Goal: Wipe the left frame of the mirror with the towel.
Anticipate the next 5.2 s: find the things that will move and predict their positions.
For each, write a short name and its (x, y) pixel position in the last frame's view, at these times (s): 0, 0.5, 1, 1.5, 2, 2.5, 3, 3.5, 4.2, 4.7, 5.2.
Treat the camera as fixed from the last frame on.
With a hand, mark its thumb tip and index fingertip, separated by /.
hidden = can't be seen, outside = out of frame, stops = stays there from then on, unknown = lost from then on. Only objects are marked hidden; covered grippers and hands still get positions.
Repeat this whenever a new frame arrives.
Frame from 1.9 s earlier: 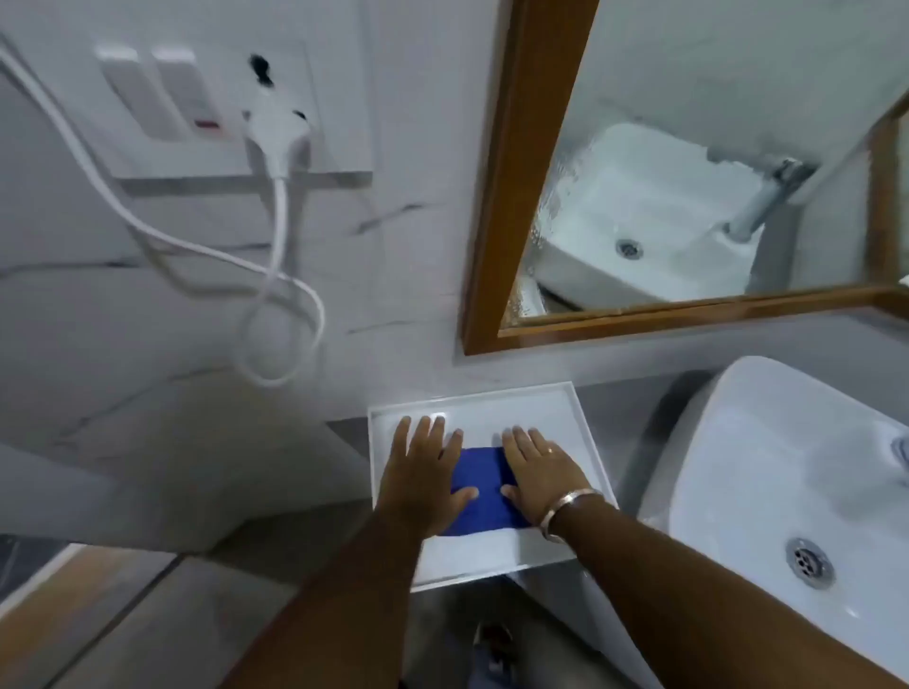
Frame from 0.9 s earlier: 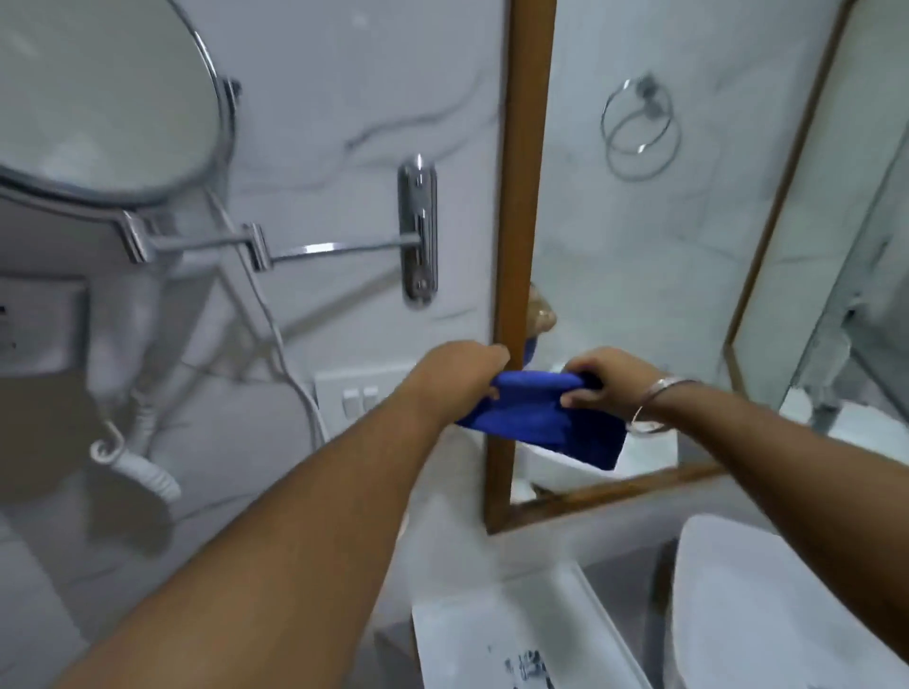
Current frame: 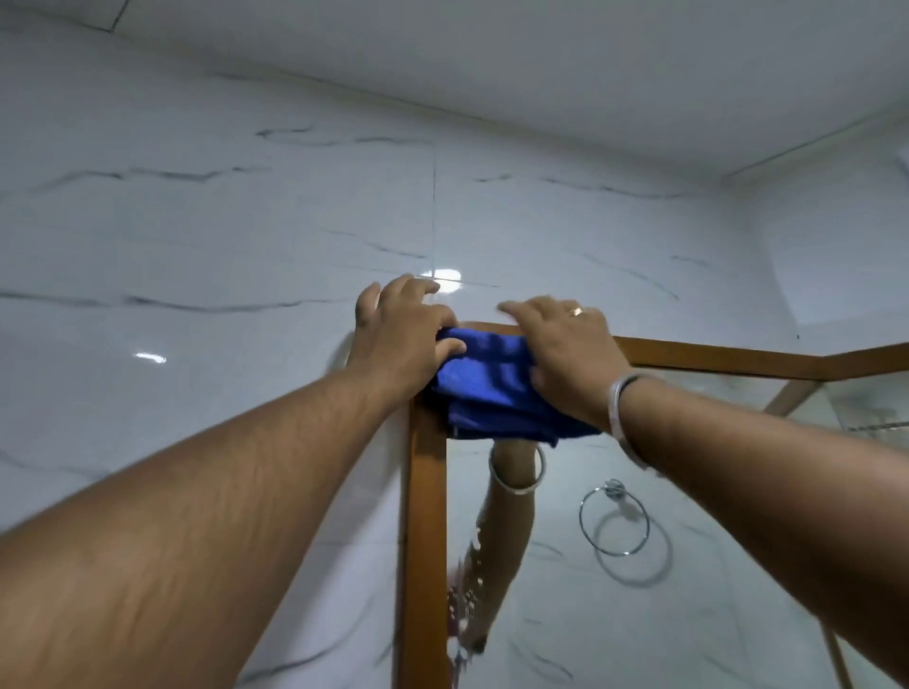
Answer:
blue towel: (508, 386) (491, 389) (508, 595) (477, 418) (477, 405) (457, 475) (455, 562) (459, 413) (460, 459) (452, 541) outside
left hand: (462, 338)/(454, 326) (402, 381)/(389, 331) (402, 385)/(392, 329) (402, 387)/(392, 329) (404, 387)/(393, 330) (402, 388)/(394, 330) (403, 387)/(391, 331) (399, 389)/(390, 337) (402, 389)/(391, 333) (397, 428)/(386, 368) (386, 580)/(376, 501)
right hand: (530, 357)/(503, 307) (470, 424)/(470, 345) (469, 623)/(450, 555) (455, 444)/(453, 410) (463, 388)/(455, 367) (434, 420)/(450, 351) (466, 557)/(444, 516) (456, 360)/(457, 329) (463, 421)/(456, 379) (444, 537)/(450, 464) outside/(403, 668)

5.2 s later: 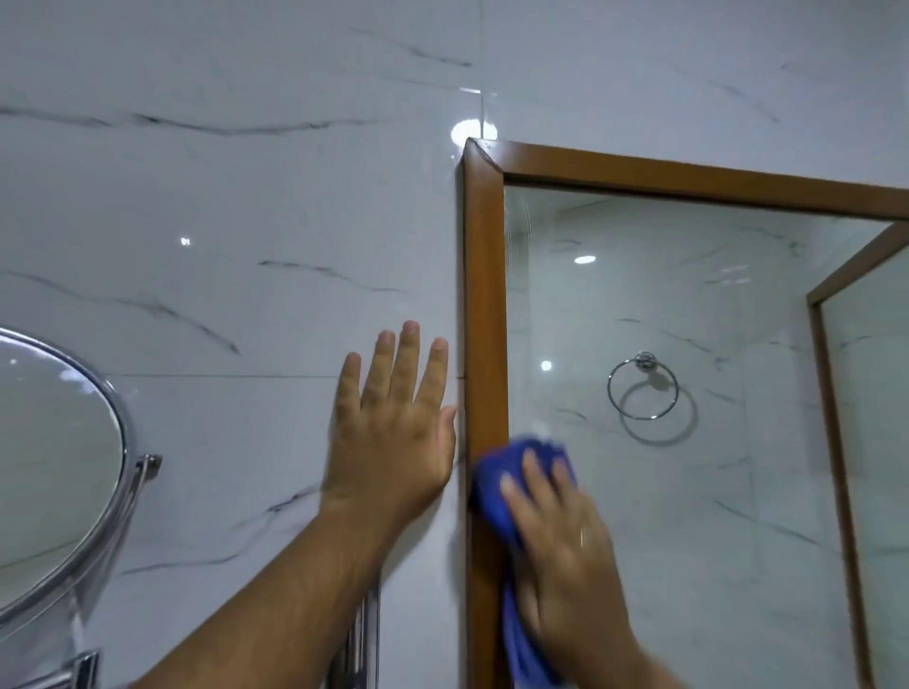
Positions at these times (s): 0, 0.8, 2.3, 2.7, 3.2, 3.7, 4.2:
blue towel: (517, 547) (522, 635) (528, 568) outside outside (507, 571) outside
left hand: (447, 412)/(432, 341) (452, 446)/(428, 374) outside/(439, 671) outside/(440, 671) outside/(439, 674) outside/(440, 676) outside/(436, 667)
right hand: (496, 530)/(473, 477) (512, 644)/(512, 571) (515, 573)/(524, 499) outside outside (505, 567)/(522, 525) outside

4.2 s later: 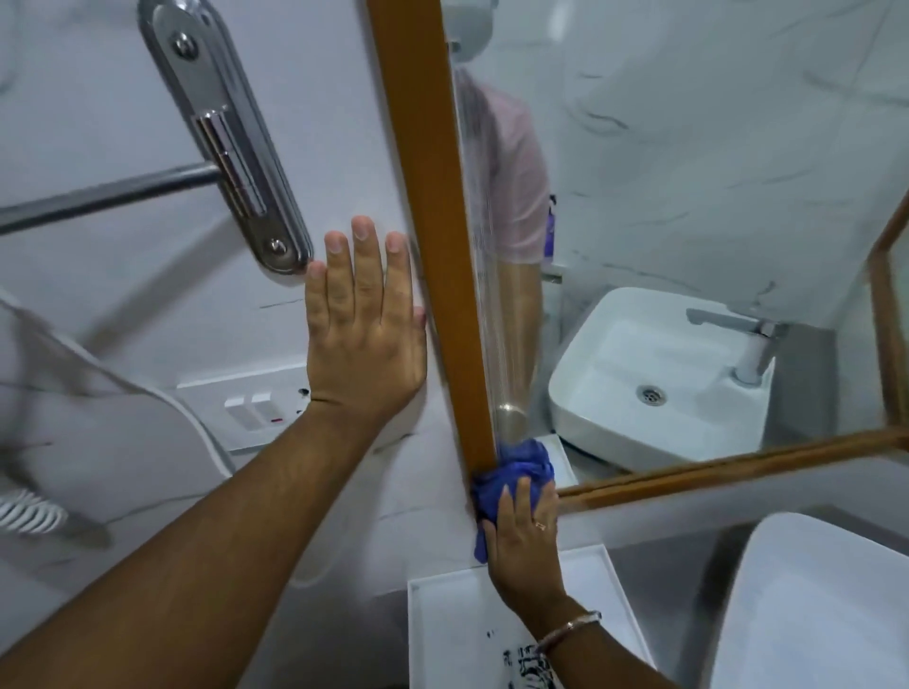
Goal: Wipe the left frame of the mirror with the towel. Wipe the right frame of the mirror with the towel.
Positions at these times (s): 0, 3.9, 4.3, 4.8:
blue towel: (511, 486) (876, 411) outside outside
left hand: (413, 298)/(384, 228) outside (631, 6)/outside outside
right hand: (490, 513)/(505, 478) outside/(908, 395) outside outside

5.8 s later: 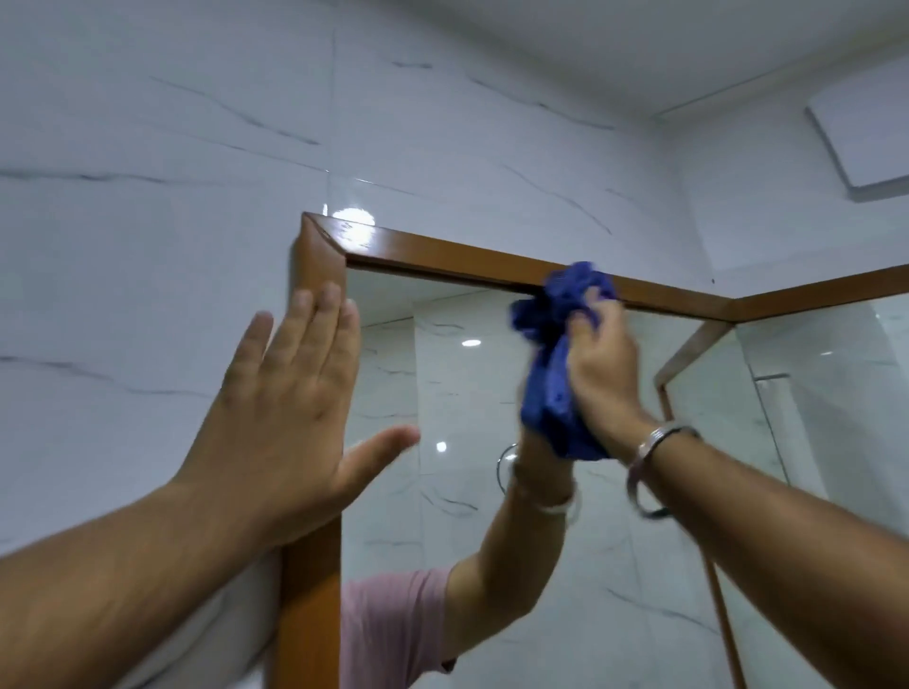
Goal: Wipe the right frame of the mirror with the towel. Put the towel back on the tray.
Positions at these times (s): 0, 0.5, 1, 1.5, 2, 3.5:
blue towel: (571, 358) (380, 399) (348, 584) (376, 674) outside hidden
left hand: (417, 422)/(348, 305) (296, 551)/(263, 435) (218, 626)/(217, 496) (230, 679)/(205, 556) unknown
right hand: (579, 314)/(580, 300) (348, 369)/(361, 329) (327, 551)/(348, 469) outside/(357, 575) outside unknown

